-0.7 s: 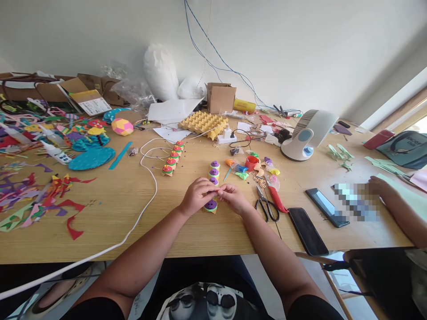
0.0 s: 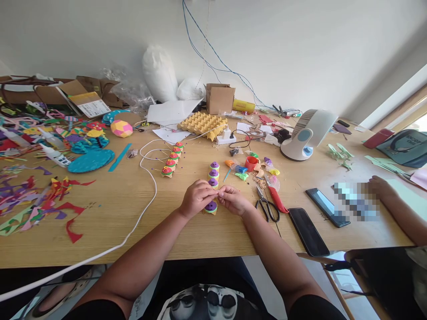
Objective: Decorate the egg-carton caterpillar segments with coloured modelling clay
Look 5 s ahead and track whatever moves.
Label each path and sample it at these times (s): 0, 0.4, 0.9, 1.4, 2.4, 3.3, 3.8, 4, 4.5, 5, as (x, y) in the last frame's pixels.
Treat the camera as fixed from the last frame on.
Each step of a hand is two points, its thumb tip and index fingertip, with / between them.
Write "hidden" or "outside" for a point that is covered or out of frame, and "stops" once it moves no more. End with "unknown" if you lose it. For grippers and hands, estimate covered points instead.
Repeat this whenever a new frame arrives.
left hand: (217, 194)/(219, 193) (214, 191)/(216, 190) (213, 189)/(217, 188) (214, 191)/(220, 188) (216, 192)/(219, 188) (215, 192)/(217, 191) (213, 190)/(214, 191) (212, 187)/(215, 187) stops
right hand: (220, 194)/(220, 193) (222, 188)/(222, 190) (220, 189)/(218, 192) (220, 188)/(220, 193) (220, 186)/(220, 195) (216, 190)/(218, 195) (220, 187)/(222, 191) (223, 184)/(225, 190) (219, 189)/(221, 191) (220, 187)/(221, 193)

